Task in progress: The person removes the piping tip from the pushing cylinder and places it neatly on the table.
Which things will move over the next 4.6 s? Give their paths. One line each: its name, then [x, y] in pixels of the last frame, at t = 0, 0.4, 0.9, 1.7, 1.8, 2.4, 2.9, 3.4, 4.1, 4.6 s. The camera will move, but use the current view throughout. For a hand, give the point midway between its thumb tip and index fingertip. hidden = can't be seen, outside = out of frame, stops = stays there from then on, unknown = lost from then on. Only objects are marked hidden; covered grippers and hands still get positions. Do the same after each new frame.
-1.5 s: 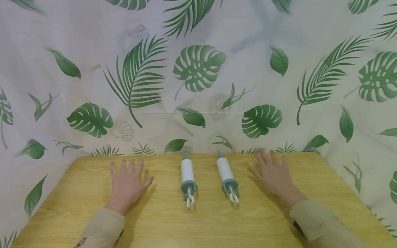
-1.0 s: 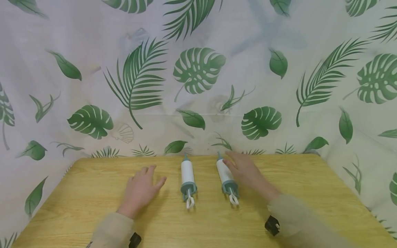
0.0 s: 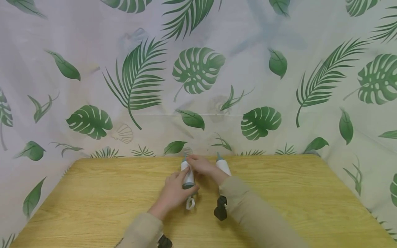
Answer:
white piping cylinder with plunger: [188, 177] [188, 179] [191, 184] [198, 198] [199, 200] [200, 213] [199, 212] stops
teal piping tip: [185, 157] [187, 157] [203, 155] [226, 179] [229, 183] [236, 205] [238, 206] [237, 206] [236, 208] [236, 210]
teal coupler ring: [190, 161] [194, 162] [199, 163] [215, 184] [217, 189] [225, 208] stops
left hand: [200, 171] [200, 175] [199, 182] [204, 191] [204, 193] [208, 206] [207, 205] stops
right hand: [194, 155] [196, 154] [207, 155] [221, 178] [224, 182] [229, 199] [228, 199] [230, 197] [230, 198] [230, 204]

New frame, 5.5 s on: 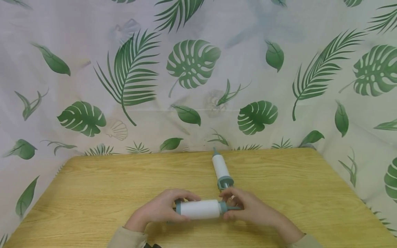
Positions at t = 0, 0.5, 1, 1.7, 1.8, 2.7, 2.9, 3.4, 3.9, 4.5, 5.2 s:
white piping cylinder with plunger: [195, 209] [192, 209] [190, 212] [189, 203] stops
teal piping tip: [234, 208] [232, 206] [234, 208] [232, 209] [231, 210] [226, 215] [224, 213] [211, 211] [210, 208] [213, 205] [225, 206]
teal coupler ring: [223, 207] [224, 207] [224, 208] [222, 209] [220, 210] [217, 212] [216, 212] [217, 211] [217, 209] [223, 206] [245, 204]
left hand: [203, 202] [201, 202] [198, 205] [208, 198] [213, 199] [221, 206] [221, 205] [221, 204] [221, 201] [217, 198] [227, 200]
right hand: [226, 199] [227, 199] [227, 200] [225, 201] [224, 202] [224, 208] [229, 206] [224, 203] [223, 203] [226, 201] [247, 200]

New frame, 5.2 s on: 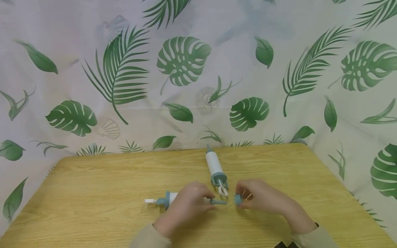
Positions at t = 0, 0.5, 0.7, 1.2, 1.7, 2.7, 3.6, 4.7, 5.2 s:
white piping cylinder with plunger: [215, 166] [215, 166] [215, 166] [215, 166] [215, 166] [215, 167] [208, 154] [181, 160] [182, 164]
teal coupler ring: [238, 200] [242, 205] stops
teal piping tip: [208, 147] [208, 147] [208, 147] [208, 147] [208, 147] [208, 147] [220, 129] [214, 153] [212, 163]
teal coupler ring: [210, 152] [210, 152] [210, 152] [210, 152] [210, 152] [209, 152] [216, 135] [203, 156] [204, 163]
left hand: [220, 196] [222, 197] [222, 197] [221, 198] [220, 194] [220, 174] [211, 162] [183, 161] [182, 162]
right hand: [239, 196] [245, 201] [246, 202] [245, 201] [244, 200] [214, 156] [218, 140] [213, 151] [210, 158]

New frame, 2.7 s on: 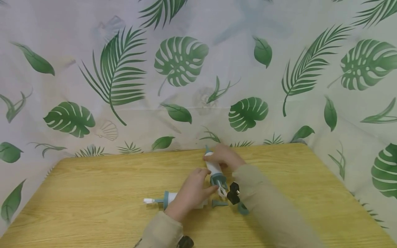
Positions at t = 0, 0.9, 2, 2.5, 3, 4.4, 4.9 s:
white piping cylinder with plunger: [214, 167] [207, 154] [180, 161] [180, 165] [183, 168] [181, 169] [185, 169]
teal piping tip: [207, 147] [219, 130] [213, 154] [211, 163] [212, 167] [212, 171] [215, 170]
teal coupler ring: [208, 152] [215, 136] [202, 156] [203, 164] [206, 167] [204, 170] [209, 170]
left hand: [219, 175] [210, 163] [182, 161] [181, 162] [183, 166] [182, 166] [186, 166]
right hand: [214, 157] [217, 140] [211, 152] [209, 158] [209, 161] [207, 168] [210, 169]

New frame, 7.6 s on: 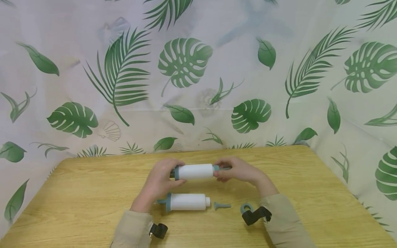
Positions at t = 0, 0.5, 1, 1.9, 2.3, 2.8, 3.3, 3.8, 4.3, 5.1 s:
teal piping tip: [225, 169] [225, 166] [226, 165] [221, 168] [212, 172] [207, 175] [201, 173] [191, 175] [195, 175] [210, 175]
teal coupler ring: [216, 169] [216, 168] [217, 165] [212, 167] [203, 173] [198, 175] [194, 173] [196, 175] [201, 172] [234, 169]
left hand: [193, 169] [192, 169] [188, 173] [190, 171] [202, 170] [205, 172] [201, 170] [203, 172] [202, 172] [211, 172]
right hand: [218, 167] [218, 166] [220, 162] [215, 165] [206, 171] [203, 175] [209, 170] [205, 170] [205, 170] [236, 166]

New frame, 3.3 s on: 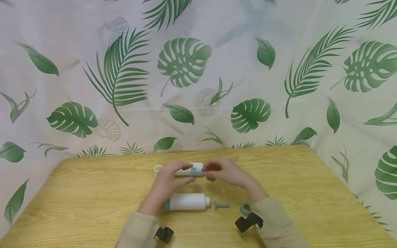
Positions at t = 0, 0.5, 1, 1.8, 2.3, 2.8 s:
teal piping tip: [201, 173] [191, 174] [195, 175] [210, 174] [223, 180] [225, 181]
teal coupler ring: [194, 172] [196, 174] [200, 172] [234, 168] [239, 177] [238, 180]
left hand: [200, 169] [202, 172] [201, 171] [211, 172] [224, 176] [224, 177]
right hand: [209, 170] [205, 169] [204, 170] [236, 166] [241, 174] [241, 177]

